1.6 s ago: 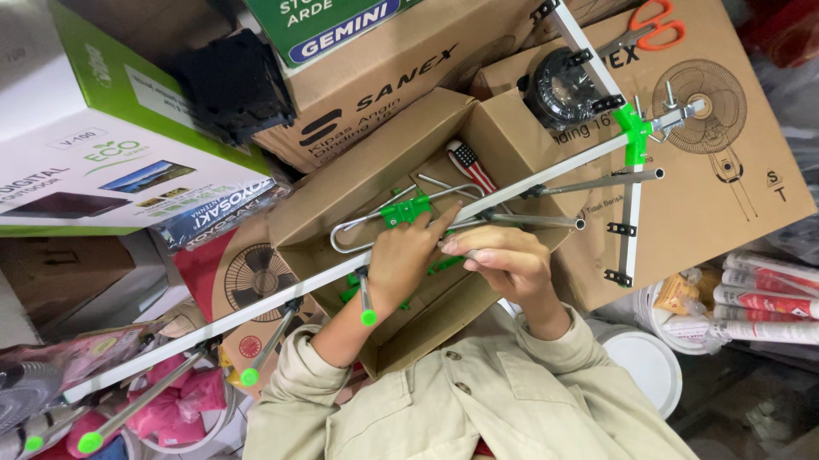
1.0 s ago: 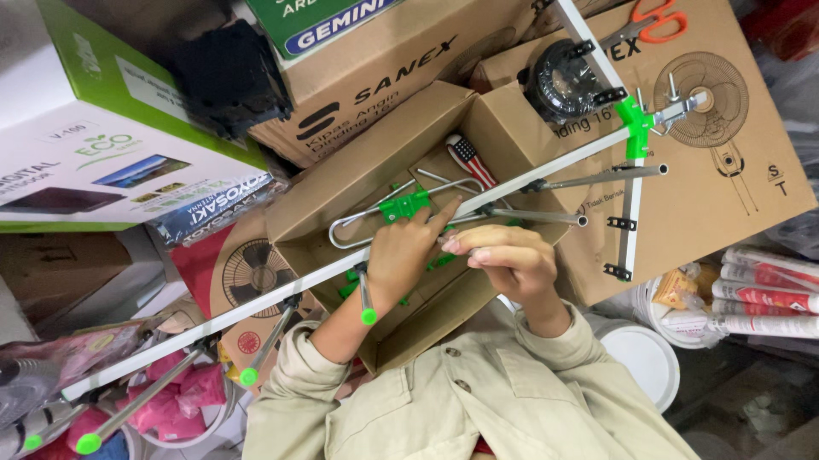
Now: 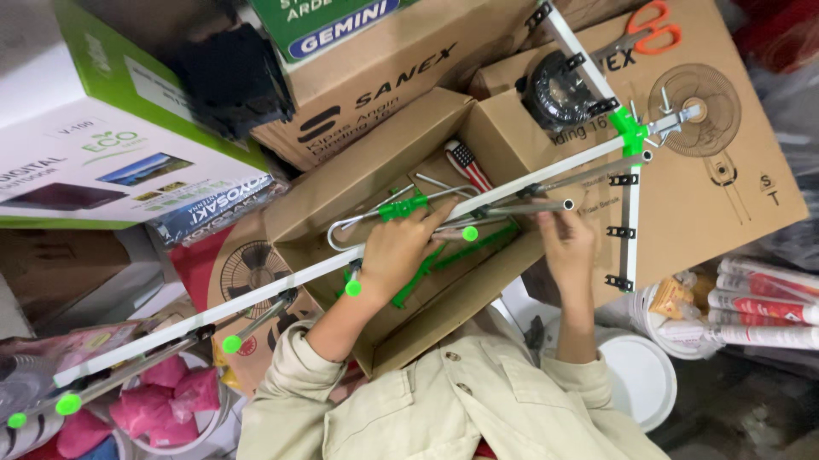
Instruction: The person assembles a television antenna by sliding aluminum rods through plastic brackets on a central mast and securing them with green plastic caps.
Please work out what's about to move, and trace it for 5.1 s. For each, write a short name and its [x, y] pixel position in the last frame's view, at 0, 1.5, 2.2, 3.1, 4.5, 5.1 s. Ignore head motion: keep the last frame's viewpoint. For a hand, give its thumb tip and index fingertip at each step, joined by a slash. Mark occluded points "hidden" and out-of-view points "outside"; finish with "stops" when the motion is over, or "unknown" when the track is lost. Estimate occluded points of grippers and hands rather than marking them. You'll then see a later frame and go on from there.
aluminum TV antenna: [439, 217] [468, 224] [475, 242] [464, 243] [484, 248] [504, 276]
green plastic end cap: [470, 234] [482, 47] [485, 63] [453, 83] [461, 176] [440, 225]
left hand: [439, 244]/[453, 198] [501, 235]/[458, 152] [465, 276]/[510, 221] [442, 251]/[490, 209] [522, 383]/[493, 347] [514, 293]/[526, 254]
right hand: [540, 213]/[538, 205] [607, 230]/[641, 203] [606, 237]/[628, 209] [569, 240]/[627, 211] [625, 229]/[643, 219] [635, 238]/[650, 221]

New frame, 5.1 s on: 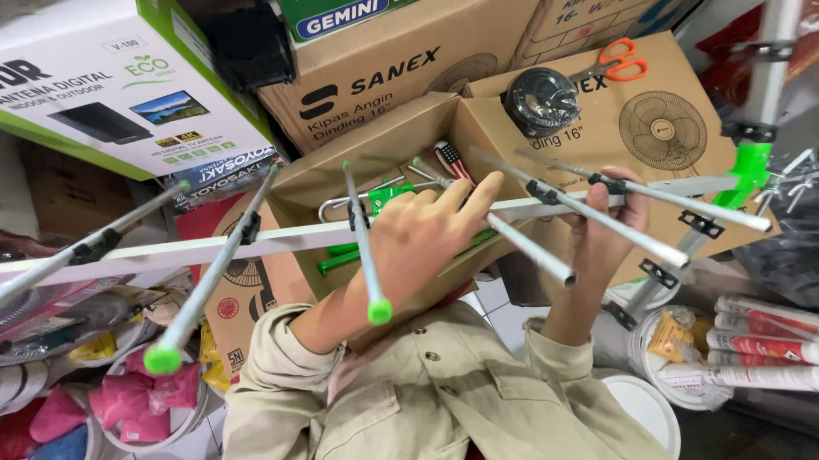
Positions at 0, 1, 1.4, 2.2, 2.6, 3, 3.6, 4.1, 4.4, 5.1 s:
aluminum TV antenna: [473, 215] [447, 192] [444, 190] [443, 194] [435, 189] [435, 187] [438, 183] stops
green plastic end cap: hidden hidden hidden hidden hidden hidden hidden [513, 195] [511, 189] [462, 150]
left hand: [477, 217]/[487, 173] [452, 183]/[450, 155] [458, 177]/[452, 157] [465, 195]/[454, 175] [446, 184]/[445, 163] [444, 184]/[447, 160] [444, 186]/[448, 160] [444, 179]/[457, 156] [444, 169]/[453, 168] [439, 169]/[448, 154]
right hand: [598, 187]/[612, 174] [574, 139]/[589, 120] [569, 142]/[579, 128] [482, 225]/[494, 229] [475, 221]/[459, 214] [477, 228]/[461, 219] [468, 232]/[455, 208] [509, 199]/[513, 185] [508, 191]/[512, 178] [454, 152]/[474, 139]

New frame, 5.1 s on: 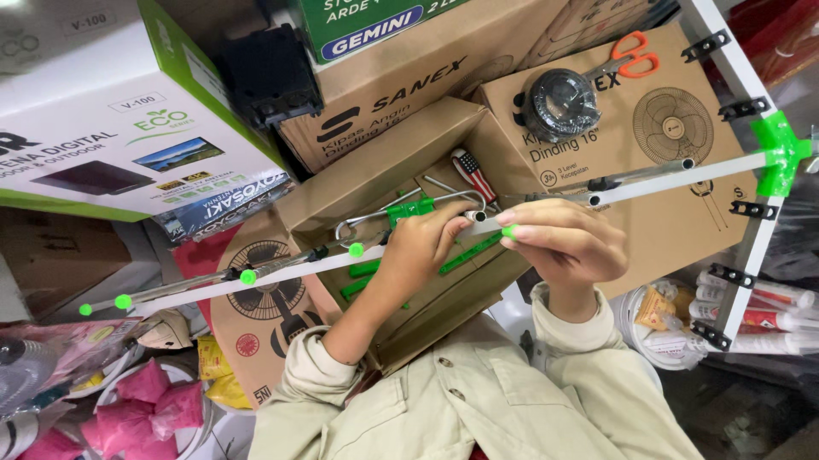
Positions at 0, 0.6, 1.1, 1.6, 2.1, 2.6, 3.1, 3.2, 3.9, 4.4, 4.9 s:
green plastic end cap: [508, 231] [481, 215] [480, 202] [481, 207] [480, 207] [482, 210] [486, 214] [484, 213] hidden hidden hidden
left hand: [465, 221]/[472, 203] [460, 224]/[461, 204] [384, 232]/[394, 207] [384, 230]/[390, 217] stops
right hand: [498, 231]/[521, 223] [480, 215]/[494, 210] [480, 206]/[489, 200] [470, 215]/[489, 200] [468, 211]/[493, 201] [468, 211]/[494, 203] [475, 212]/[497, 209] [476, 214]/[492, 211] [469, 219]/[484, 208] stops

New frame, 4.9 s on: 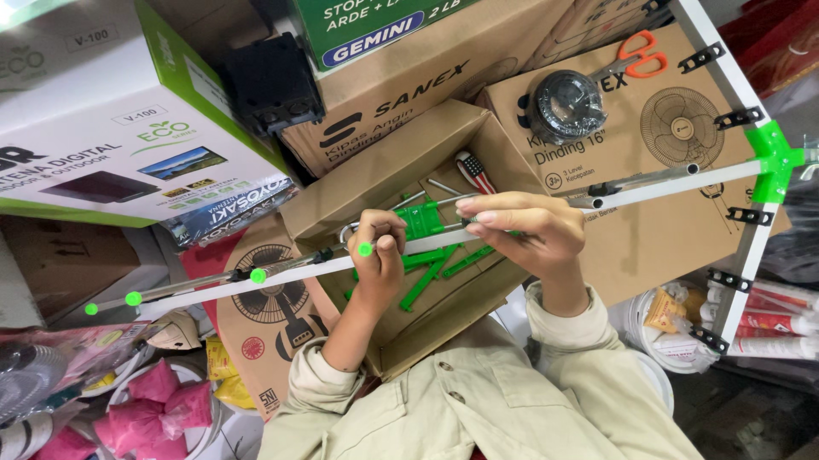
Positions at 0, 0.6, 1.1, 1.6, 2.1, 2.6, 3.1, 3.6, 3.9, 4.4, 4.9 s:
aluminum TV antenna: [466, 235] [468, 233] [468, 233] [469, 231] [467, 229] [460, 224] [461, 226] [473, 234] [446, 250] [461, 245] [426, 239]
green plastic end cap: hidden hidden hidden [485, 210] [470, 204] [458, 185] [456, 190] [447, 193] [423, 212] [500, 177] [461, 182]
left hand: [387, 238]/[396, 224] [390, 235]/[399, 221] [389, 237]/[398, 220] [388, 232]/[398, 217] [377, 226]/[391, 212] [376, 220]/[391, 206] [370, 223]/[387, 208] [342, 239]/[364, 203] [306, 267]/[329, 229] [322, 262]/[344, 214] [351, 218]/[362, 208]
right hand: [470, 223]/[488, 212] [481, 217]/[490, 212] [475, 221]/[490, 202] [612, 230]/[616, 216] [603, 204]/[589, 212] [558, 195]/[550, 184] [623, 196]/[605, 169] [682, 211]/[684, 171] [637, 219]/[627, 184] [661, 219]/[662, 180] [558, 201]/[545, 191]

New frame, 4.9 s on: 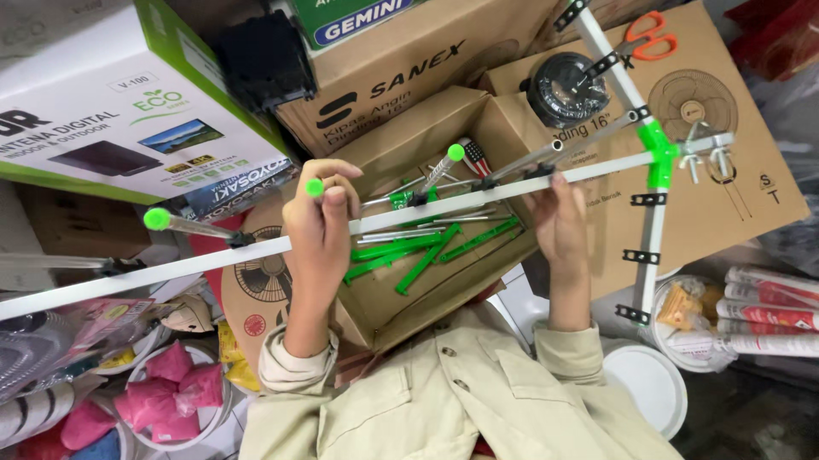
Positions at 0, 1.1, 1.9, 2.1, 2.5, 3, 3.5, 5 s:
aluminum TV antenna: [420, 211] [426, 215] [452, 212] [422, 201] [416, 216] stops
green plastic end cap: [456, 152] [437, 182] [511, 175] [463, 116] [470, 178] [433, 156] [446, 185] [455, 160]
left hand: [337, 178]/[352, 173] [491, 199]/[488, 173] [524, 184]/[528, 167] [513, 175]/[493, 153] [499, 195]/[485, 153] [489, 196]/[470, 157] [503, 196]/[488, 157] [476, 195]/[472, 160]
right hand: [558, 176]/[545, 167] [569, 170]/[560, 164] [641, 157]/[608, 139] [596, 148]/[576, 138] [580, 168]/[559, 148] [555, 171]/[531, 163] [578, 169]/[558, 152] [527, 222]/[509, 214]

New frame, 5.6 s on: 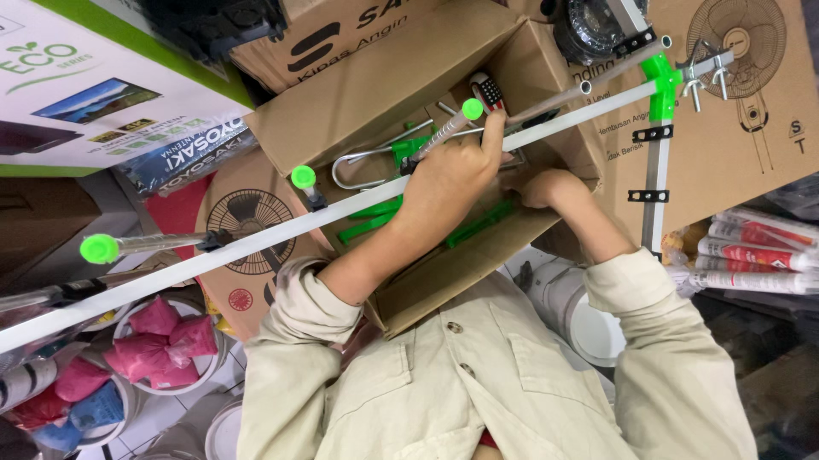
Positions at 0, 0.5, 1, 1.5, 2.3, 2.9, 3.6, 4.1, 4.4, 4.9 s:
green plastic end cap: [472, 109] [479, 117] [451, 121] [453, 136] [436, 122] [461, 127] [457, 135] stops
left hand: [504, 159]/[490, 112] [505, 159]/[493, 120] [500, 158]/[488, 120] [488, 163]/[492, 121] [480, 164]/[493, 97] [456, 161]/[448, 128] [449, 149]/[451, 146] stops
right hand: [517, 195]/[500, 186] [524, 168]/[512, 160] [522, 199]/[508, 196] [517, 197]/[508, 190] [576, 118]/[598, 109] [577, 103]/[596, 103] [584, 111]/[599, 111] [579, 123]/[598, 111] [579, 123]/[599, 118] [554, 133]/[586, 111]

